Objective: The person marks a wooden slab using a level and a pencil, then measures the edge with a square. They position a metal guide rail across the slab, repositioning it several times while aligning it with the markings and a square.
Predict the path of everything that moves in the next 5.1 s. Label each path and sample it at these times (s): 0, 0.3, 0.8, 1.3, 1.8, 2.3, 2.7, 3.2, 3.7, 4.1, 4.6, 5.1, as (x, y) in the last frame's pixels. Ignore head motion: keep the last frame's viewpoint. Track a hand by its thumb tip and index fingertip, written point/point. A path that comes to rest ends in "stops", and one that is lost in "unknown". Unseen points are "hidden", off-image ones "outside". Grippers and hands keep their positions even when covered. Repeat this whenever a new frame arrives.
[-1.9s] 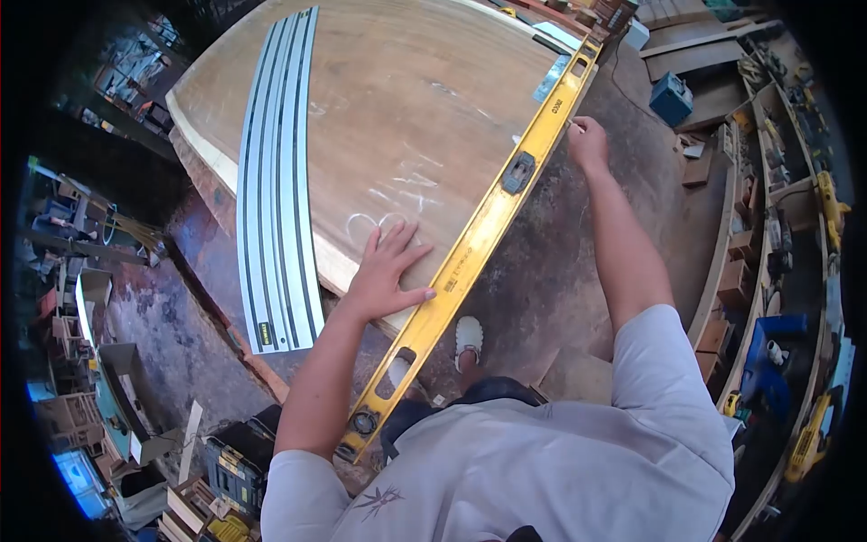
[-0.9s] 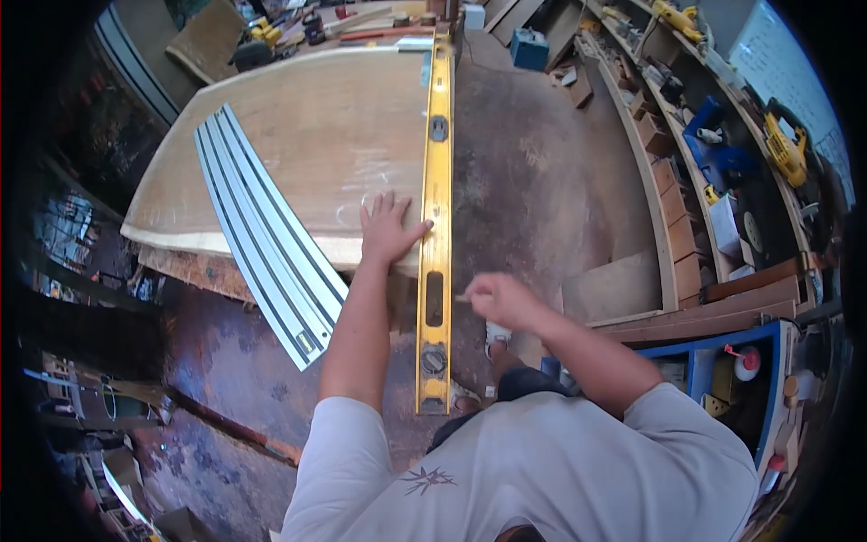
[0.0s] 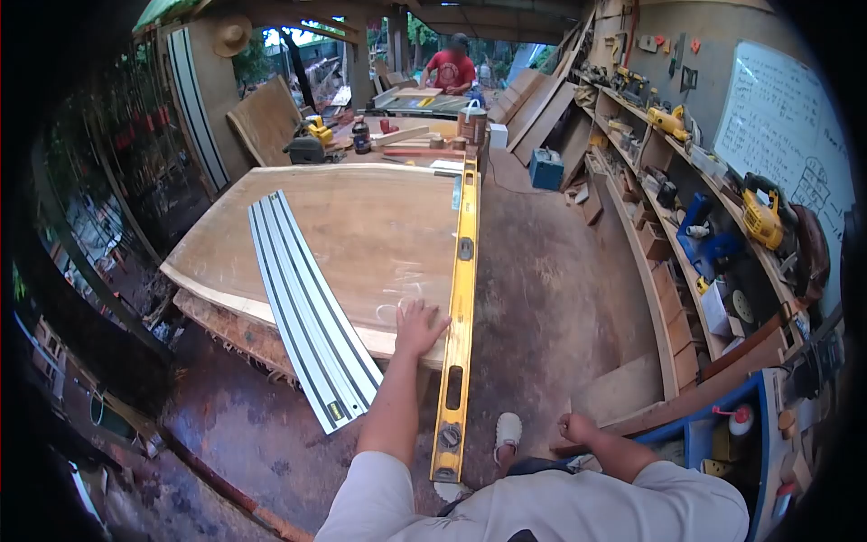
long yellow spirit level: (466, 251) (467, 252) (470, 242) (473, 233) (470, 232) (468, 240) (470, 237) (469, 235) (466, 243) (465, 249) (463, 260) (465, 249)
wooden pencil: (562, 424) (550, 408) (533, 303) (492, 173) (485, 163) (502, 164) (498, 164) (485, 163) (480, 163) (481, 174) (489, 237) (485, 183)
left hand: (448, 321)/(434, 306) (452, 324)/(436, 306) (449, 317)/(434, 294) (465, 258)/(451, 244) (464, 238)/(451, 226) (470, 211)/(472, 192) (467, 212)/(473, 192) (467, 211)/(472, 191) (464, 214)/(468, 194) stops
right hand: (561, 430)/(560, 423) (550, 410)/(549, 408) (533, 306)/(530, 302) (493, 172)/(491, 171) (486, 162)/(485, 162) (504, 164)/(503, 163) (500, 165)/(500, 164) (486, 163)/(485, 163) (480, 161)/(479, 162) (480, 173)/(480, 174) (486, 235)/(487, 234) (486, 177)/(485, 181)

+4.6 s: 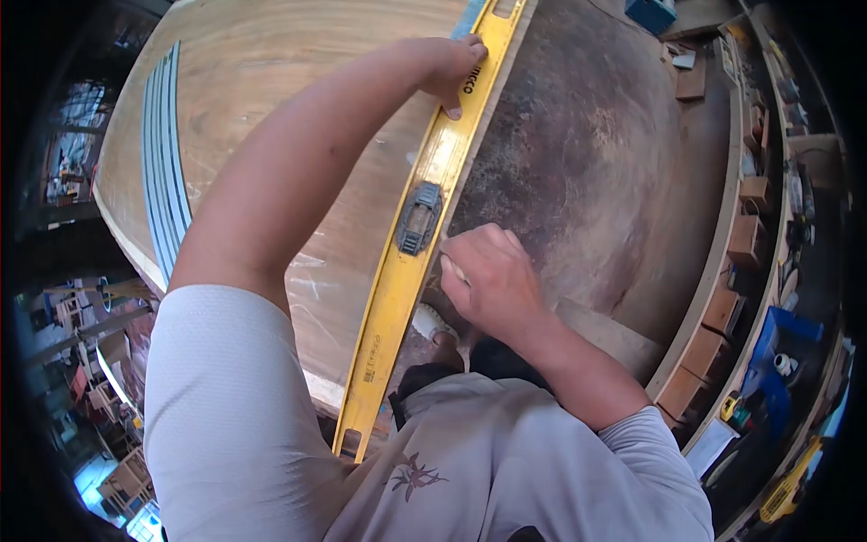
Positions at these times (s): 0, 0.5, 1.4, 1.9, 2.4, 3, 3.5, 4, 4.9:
long yellow spirit level: (420, 218) (420, 217) (433, 200) (431, 201) (423, 212) hidden hidden hidden (416, 223)
wooden pencil: (458, 271) (536, 32) outside outside (548, 7) hidden hidden hidden (417, 310)
right hand: (452, 259)/(457, 251) (543, 21)/(539, 25) outside outside (542, 5)/(540, 9) unknown

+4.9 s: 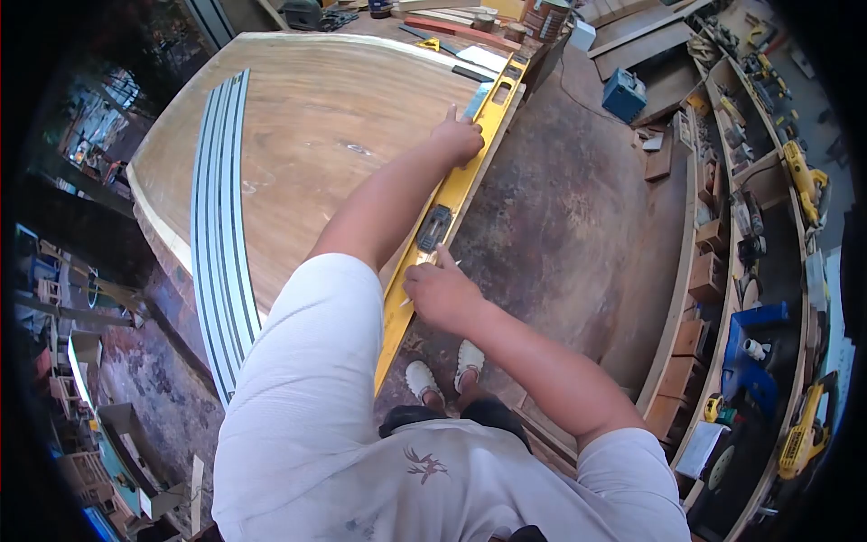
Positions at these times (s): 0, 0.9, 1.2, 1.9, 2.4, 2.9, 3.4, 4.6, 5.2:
long yellow spirit level: (433, 228) (416, 253) (410, 257) (398, 276) (410, 267) (428, 257) (436, 249) (418, 277) (416, 289)
wooden pencil: (431, 282) (408, 287) (409, 291) (406, 293) (408, 292) (408, 289) (500, 237) (409, 378) (400, 411)
left hand: (459, 168)/(472, 148) (337, 369)/(333, 339) (336, 367)/(331, 340) (363, 375)/(362, 341) (370, 369)/(384, 326) (367, 366)/(392, 323) stops
right hand: (421, 297)/(417, 292) (413, 299)/(407, 291) (407, 299)/(405, 291) (402, 302)/(405, 292) (408, 300)/(408, 293) (414, 299)/(416, 290) (505, 216)/(497, 213) (401, 382)/(402, 375) (391, 411)/(389, 410)

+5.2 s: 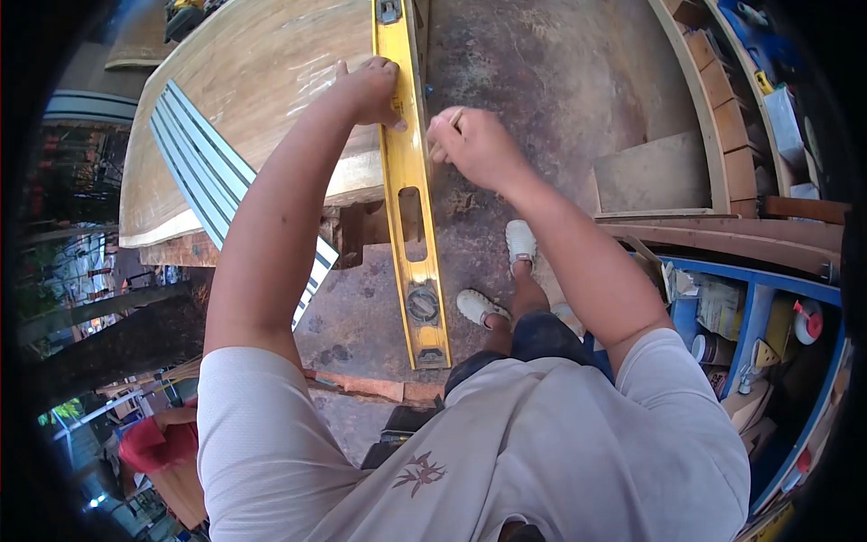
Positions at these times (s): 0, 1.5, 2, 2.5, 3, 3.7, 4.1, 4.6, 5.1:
long yellow spirit level: (390, 19) outside outside outside outside outside outside outside outside
wooden pencil: (450, 125) (498, 34) outside hidden hidden hidden hidden hidden hidden
left hand: (396, 125)/(392, 71) (391, 117)/(342, 93) (412, 112)/(369, 81) (471, 9)/outside (476, 14)/(459, 20) outside/(487, 19) outside outside outside
right hand: (436, 124)/(439, 141) (478, 8)/(466, 21) outside outside outside outside outside outside outside

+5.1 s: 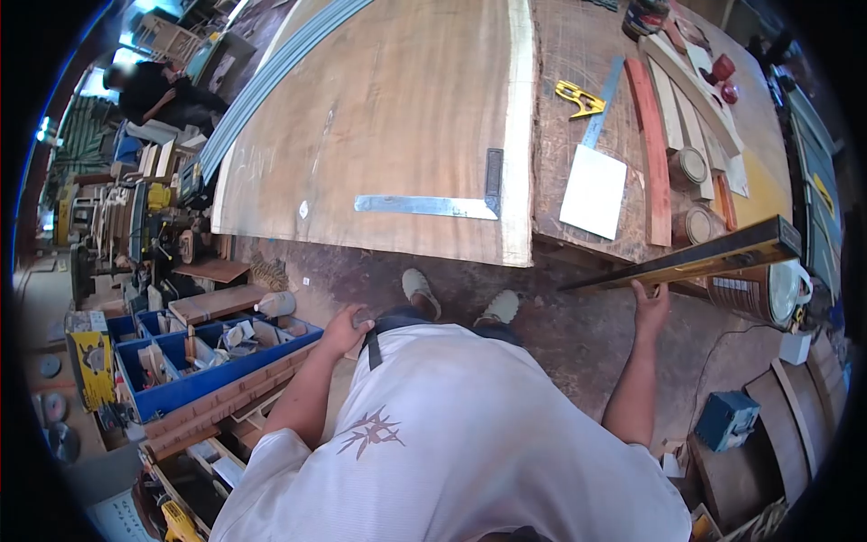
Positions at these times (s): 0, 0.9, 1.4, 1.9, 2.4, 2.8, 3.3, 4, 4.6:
long yellow spirit level: (650, 272) (613, 252) stops
steel try square with black handle: (436, 206) (436, 206) (426, 183) (521, 79) (551, 112) stops
aluminium guide rail with black stripes: (271, 75) (271, 75) (271, 75) (274, 76) (251, 82) (264, 101) (340, 160) (339, 174) (381, 192)
left hand: (372, 325)/(364, 307) (365, 285)/(384, 299) (195, 227)/(199, 229) (215, 172)/(219, 179) (198, 209)/(207, 219) (191, 271)/(200, 272) (209, 203)/(215, 209) (210, 206)/(211, 207) (212, 210)/(212, 203)
right hand: (637, 283)/(653, 281) (556, 142)/(566, 121) (449, 200)/(454, 163) (533, 119)/(552, 130) (407, 57)/(420, 61) (321, 69)/(324, 74) (357, 177)/(364, 172) (560, 236)/(565, 251) (546, 241)/(544, 245)

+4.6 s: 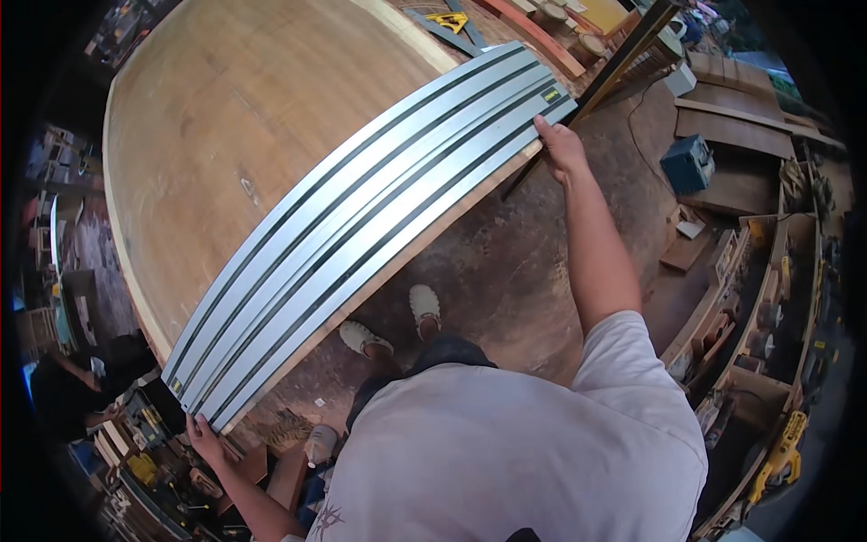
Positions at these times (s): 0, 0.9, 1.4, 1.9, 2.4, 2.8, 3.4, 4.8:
aluminium guide rail with black stripes: (359, 210) (366, 197) (368, 194) (370, 198) (375, 192) (379, 188) (331, 243) (325, 253)
left hand: (200, 416)/(191, 410) (202, 422)/(199, 420) (200, 424)/(198, 422) (200, 422)/(197, 420) (199, 422)/(197, 420) (199, 422)/(198, 419) (209, 428)/(205, 421) (209, 432)/(208, 427)
right hand: (535, 117)/(530, 126) (535, 128)/(534, 134) (535, 128)/(536, 134) (535, 127)/(535, 133) (536, 128)/(536, 135) (535, 129)/(536, 135) (546, 127)/(539, 125) (556, 120)/(550, 120)

